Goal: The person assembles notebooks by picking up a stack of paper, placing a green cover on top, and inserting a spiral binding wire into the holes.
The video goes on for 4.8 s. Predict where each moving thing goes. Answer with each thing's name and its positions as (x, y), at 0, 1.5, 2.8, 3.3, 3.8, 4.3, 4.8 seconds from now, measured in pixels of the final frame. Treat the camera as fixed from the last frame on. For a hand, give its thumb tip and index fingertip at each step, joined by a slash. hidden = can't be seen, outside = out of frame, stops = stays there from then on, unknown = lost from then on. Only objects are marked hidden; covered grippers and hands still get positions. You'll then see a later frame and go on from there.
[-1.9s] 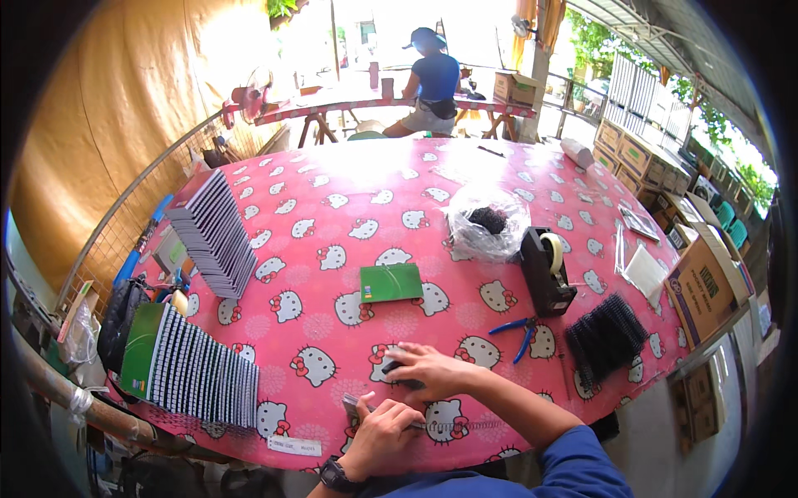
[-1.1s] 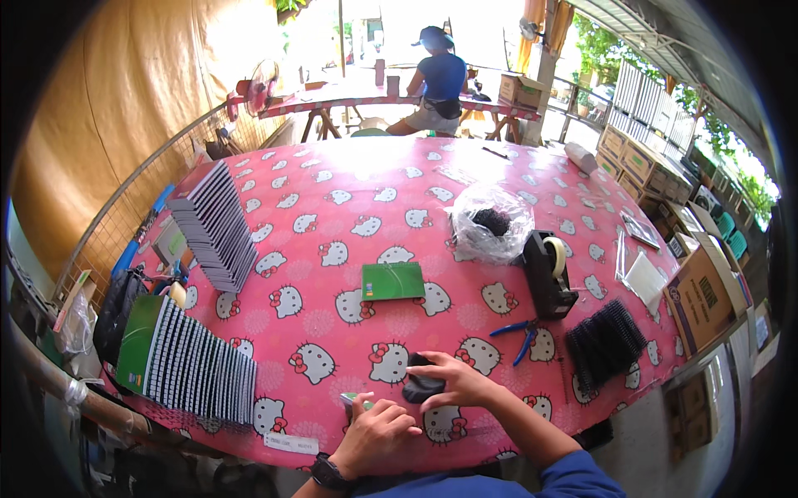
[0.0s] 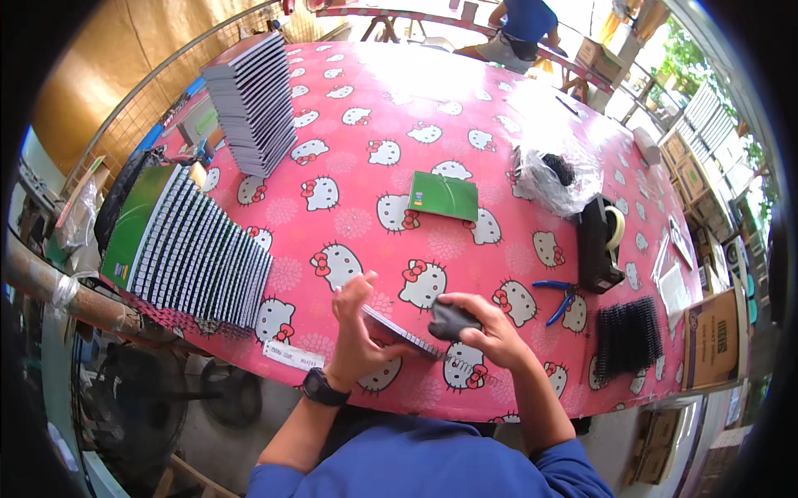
black curved rubber pad: (453, 321) (455, 287) stops
green notebook: (399, 332) (386, 327) (121, 230) (137, 223) stops
green notebook: (444, 195) (444, 195) (444, 195) (444, 195) (442, 194) (420, 251) (434, 330)
black spiral binding coil: (444, 357) (403, 322) (144, 241) (160, 238) (155, 231) (155, 231) (632, 341)
left hand: (418, 343)/(397, 288) (393, 322)/(378, 311) (109, 234)/(107, 231) (109, 238)/(128, 220) (139, 459)/(137, 423) (399, 334)/(391, 287) (405, 333)/(431, 316)
right hand: (446, 340)/(443, 298) (392, 327)/(396, 300) (182, 145)/(185, 143) (188, 142)/(191, 142) (451, 193)/(455, 180) (436, 245)/(444, 232) (584, 325)/(590, 318)

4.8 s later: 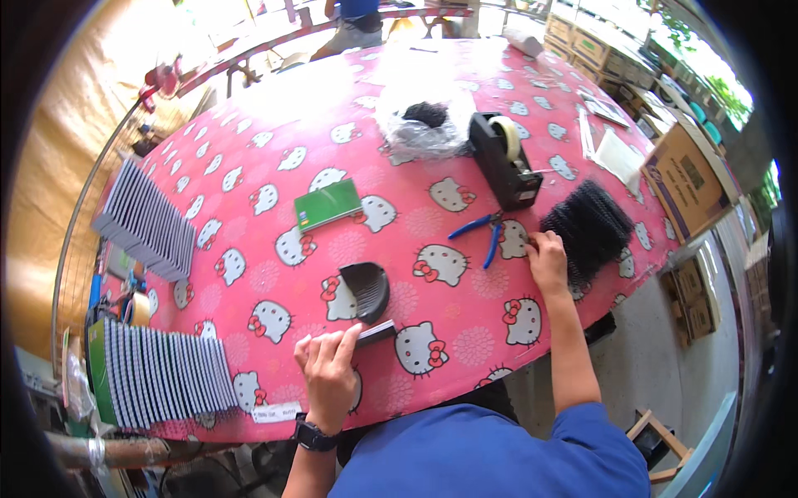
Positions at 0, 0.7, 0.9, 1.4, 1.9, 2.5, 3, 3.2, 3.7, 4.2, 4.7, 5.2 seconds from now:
black curved rubber pad: (367, 289) (367, 289) (367, 289) (367, 289) (361, 294) (377, 296) (405, 354) (406, 363) (394, 357) (378, 332) (372, 325) (408, 254)
green notebook: (360, 339) (355, 344) (353, 344) (349, 348) (346, 352) (352, 352) (359, 358) (362, 360) (355, 355) (371, 356) (364, 354) (330, 325)
black spiral binding coil: (557, 249) (410, 311) (411, 321) (408, 336) (441, 357) (439, 361) (420, 363) (412, 364) (395, 366) (386, 365) (367, 358) (331, 317)
left hand: (345, 353)/(356, 327) (360, 349)/(361, 334) (358, 349)/(359, 334) (386, 352)/(376, 328) (399, 355)/(391, 344) (398, 365)/(388, 352) (381, 362)/(377, 353) (382, 363)/(374, 345) (345, 361)/(315, 330) (331, 354)/(324, 339) (332, 351)/(325, 335) (313, 330)/(303, 306)
right hand: (531, 245)/(534, 235) (406, 324)/(398, 317) (407, 331)/(398, 325) (415, 328)/(390, 315) (375, 301)/(357, 283) (386, 320)/(369, 289) (416, 356)/(398, 343) (423, 363)/(400, 350) (410, 361)/(387, 348) (393, 352)/(377, 343) (377, 352)/(363, 337) (343, 336)/(330, 302)

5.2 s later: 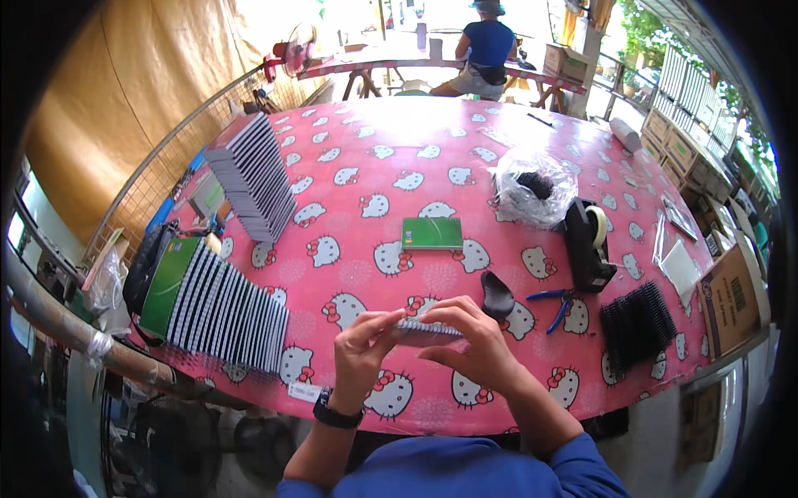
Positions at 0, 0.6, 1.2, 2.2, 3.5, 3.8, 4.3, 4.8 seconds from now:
green notebook: (421, 334) (410, 357) (407, 360) (325, 389) (162, 289) (160, 291) (157, 285) (157, 285)
black spiral binding coil: (425, 327) (394, 333) (391, 336) hidden (180, 295) (178, 302) (176, 293) (176, 293)
left hand: (396, 333)/(397, 310) (388, 332)/(390, 321) (391, 333)/(392, 326) (329, 361)/(307, 336) (137, 302)/(142, 281) (132, 302)/(142, 284) (116, 392)/(103, 361) (268, 423)/(275, 384)
right hand: (426, 347)/(429, 314) (406, 343)/(407, 323) (405, 341)/(406, 319) (337, 353)/(329, 340) (195, 222)/(207, 227) (191, 224)/(205, 230) (308, 228)/(305, 222) (436, 250)/(446, 230)

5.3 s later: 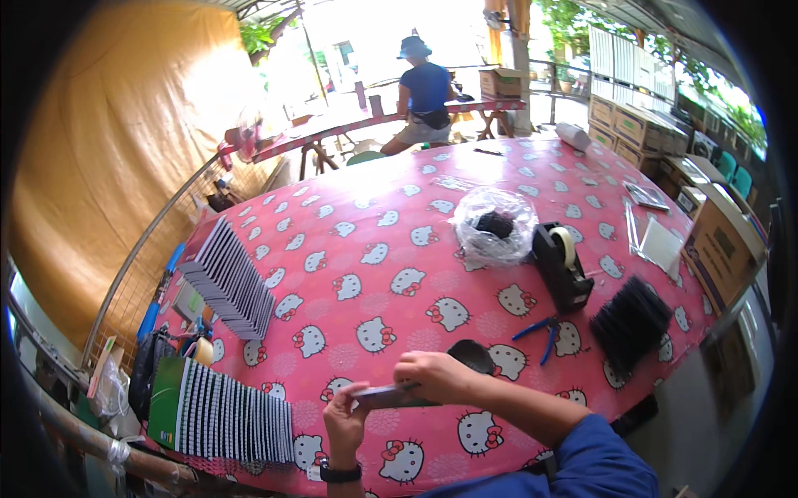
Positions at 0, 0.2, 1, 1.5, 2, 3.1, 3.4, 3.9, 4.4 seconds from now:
green notebook: (391, 396) (402, 407) (426, 402) (415, 386) (403, 392) (401, 393) (404, 392) (405, 389) (410, 393)
black spiral binding coil: hidden hidden (606, 340) (608, 316) (468, 374) (466, 381) (464, 389) stops
left hand: (369, 401)/(350, 380) (388, 411)/(378, 403) (424, 409)/(432, 398) (418, 391)/(423, 384) (428, 394)/(429, 384) (424, 398)/(431, 387) (424, 400)/(429, 394) (420, 397)/(428, 390) (437, 398)/(432, 385)
right hand: (405, 394)/(401, 378) (418, 400)/(423, 393) (594, 347)/(603, 338) (604, 321)/(601, 310) (459, 385)/(452, 373) (471, 378)/(448, 380) (468, 389)/(448, 385) (464, 400)/(443, 386) (461, 391)/(446, 366)

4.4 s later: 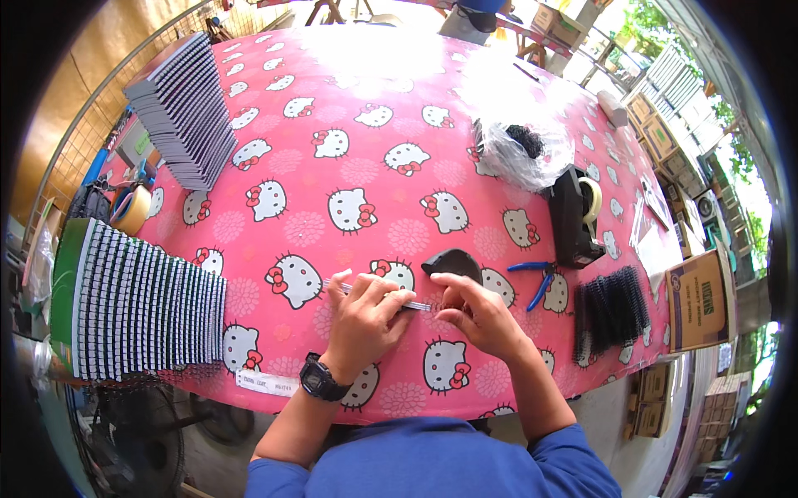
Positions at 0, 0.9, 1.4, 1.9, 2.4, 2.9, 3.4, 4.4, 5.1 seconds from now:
black curved rubber pad: (454, 265) (429, 282) (444, 303) (434, 306) (475, 268) (457, 299) (440, 302) (424, 292) (417, 285)
green notebook: (382, 298) (368, 287) (369, 290) (377, 296) (389, 305) (388, 305) (387, 307) (392, 301) (390, 311)
black spiral binding coil: (446, 310) (441, 313) (429, 316) (430, 324) (440, 331) (440, 328) (448, 332) (401, 300) (394, 308)
left hand: (409, 312)/(410, 295) (409, 310)/(397, 296) (388, 302)/(385, 295) (403, 309)/(394, 295) (419, 327)/(421, 313) (406, 322)/(406, 307) (393, 315)/(395, 302) (370, 291)/(360, 258) (365, 283)/(368, 260)
right hand: (442, 313)/(436, 277) (432, 304)/(425, 263) (467, 310)/(429, 294) (460, 312)/(421, 288) (493, 280)/(455, 265) (481, 313)/(436, 294) (446, 319)/(426, 291) (431, 303)/(412, 284) (425, 300)/(412, 280)

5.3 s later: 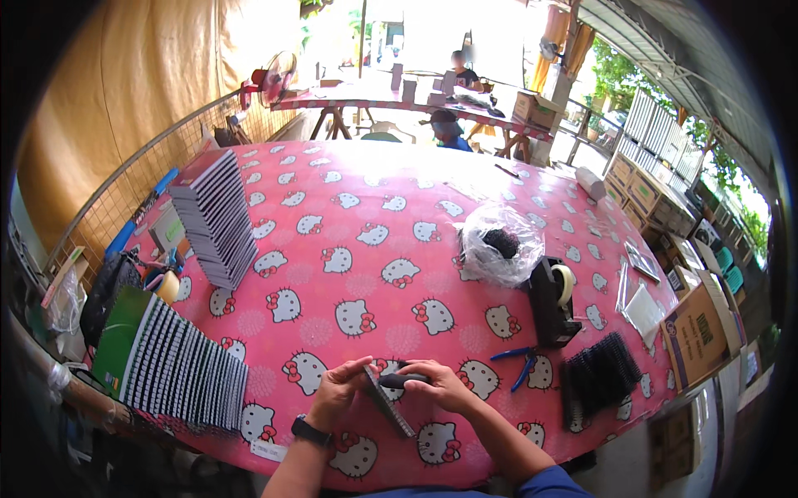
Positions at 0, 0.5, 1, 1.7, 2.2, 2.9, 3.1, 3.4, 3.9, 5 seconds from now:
black curved rubber pad: (403, 378) (419, 375) (414, 370) (414, 370) (414, 370) (414, 370) (414, 370) (414, 370) (414, 370) hidden
green notebook: (387, 401) (396, 405) (386, 424) (357, 448) (260, 420) (153, 312) (149, 311) (156, 310) (138, 329) (184, 316)
black spiral binding coil: (390, 401) (401, 390) (390, 412) (343, 417) (295, 419) (175, 329) (170, 323) (181, 318) (159, 339) (208, 329)
stack of green spiral-bound notebooks: (171, 365) (171, 365) (171, 365) (171, 365) (171, 365) (171, 365) (171, 365) (171, 365) (181, 360) (223, 340)
left hand: (367, 377)/(371, 359) (372, 383)/(377, 369) (373, 412)/(371, 403) (343, 437)/(335, 436) (224, 459)/(184, 412) (75, 341)/(108, 318) (73, 341)/(97, 310) (179, 409)/(170, 384) (204, 420)/(200, 421) (237, 415)/(234, 403)
right hand: (409, 392)/(400, 376) (404, 397)/(407, 359) (381, 422)/(384, 405) (351, 441)/(350, 433) (215, 396)/(214, 382) (162, 265)/(162, 271) (169, 261)/(167, 252) (260, 352)/(246, 336) (256, 369)/(240, 356) (373, 250)/(375, 238)

